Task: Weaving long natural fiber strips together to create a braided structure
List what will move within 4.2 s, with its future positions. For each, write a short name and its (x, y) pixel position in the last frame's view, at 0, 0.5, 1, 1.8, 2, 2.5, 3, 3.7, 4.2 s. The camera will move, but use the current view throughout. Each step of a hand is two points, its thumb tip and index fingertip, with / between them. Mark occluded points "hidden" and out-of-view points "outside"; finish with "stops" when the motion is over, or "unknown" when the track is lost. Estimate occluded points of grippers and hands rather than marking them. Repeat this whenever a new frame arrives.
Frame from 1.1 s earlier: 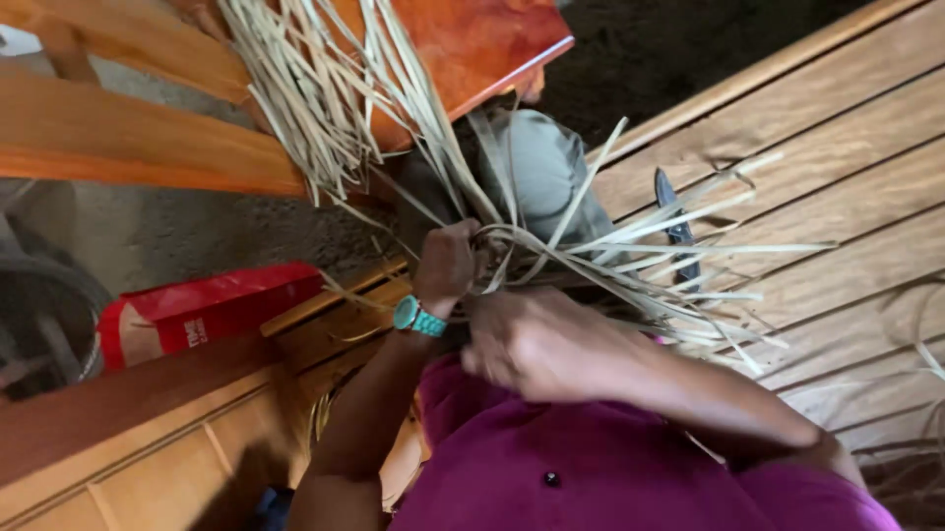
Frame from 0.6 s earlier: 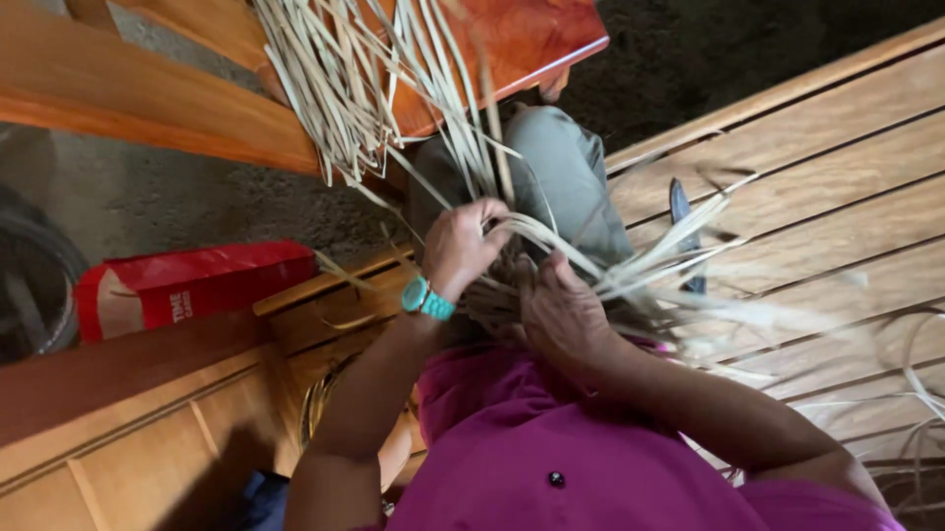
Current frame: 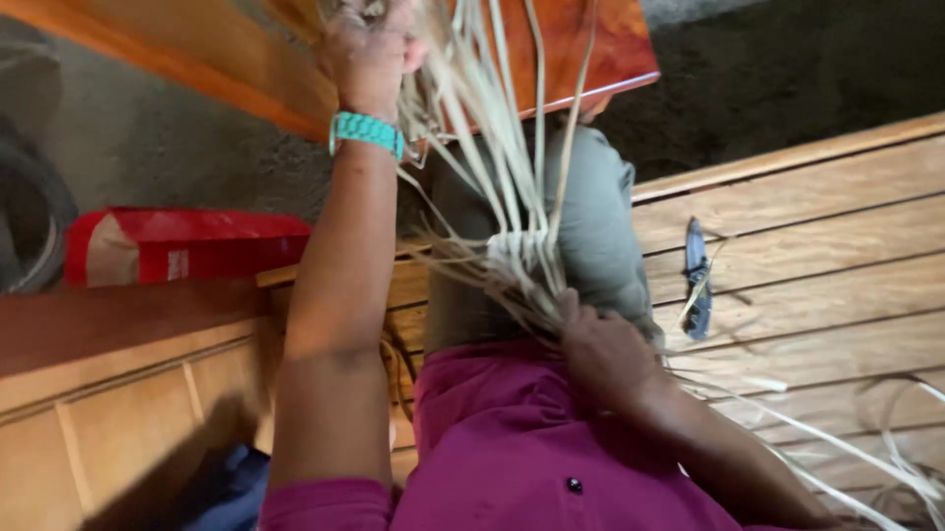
partly woven bundle of fiber strips: (520, 265) (501, 265) (496, 265) (462, 286) (462, 286) (480, 279) (502, 253) (515, 252) (510, 253)
single long fiber strip: hidden hidden (434, 57) (500, 172) (452, 255) (471, 284) (511, 244) (524, 236) (520, 239)
left hand: outside/(392, 11) (388, 136)/(402, 123) (457, 90)/(460, 69) (481, 199)/(475, 180) (450, 265)/(451, 250) (476, 293)/(467, 286) (495, 267)/(494, 259) (498, 261)/(493, 256) (503, 267)/(497, 261)
right hand: (570, 353)/(567, 300) (553, 334)/(564, 282) (579, 333)/(571, 282) (511, 251)/(496, 201) (458, 266)/(451, 244) (476, 259)/(490, 257) (526, 228)/(536, 226) (540, 227)/(545, 223) (526, 232)/(537, 228)

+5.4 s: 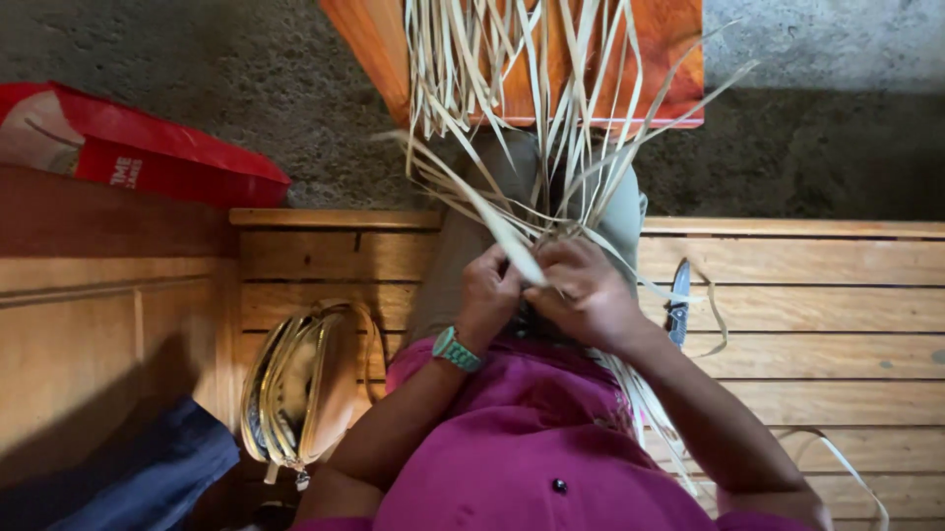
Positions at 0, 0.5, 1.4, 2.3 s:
right hand: (527, 284)/(536, 285) (534, 271)/(550, 278) (528, 256)/(531, 249) (551, 255)/(551, 260)

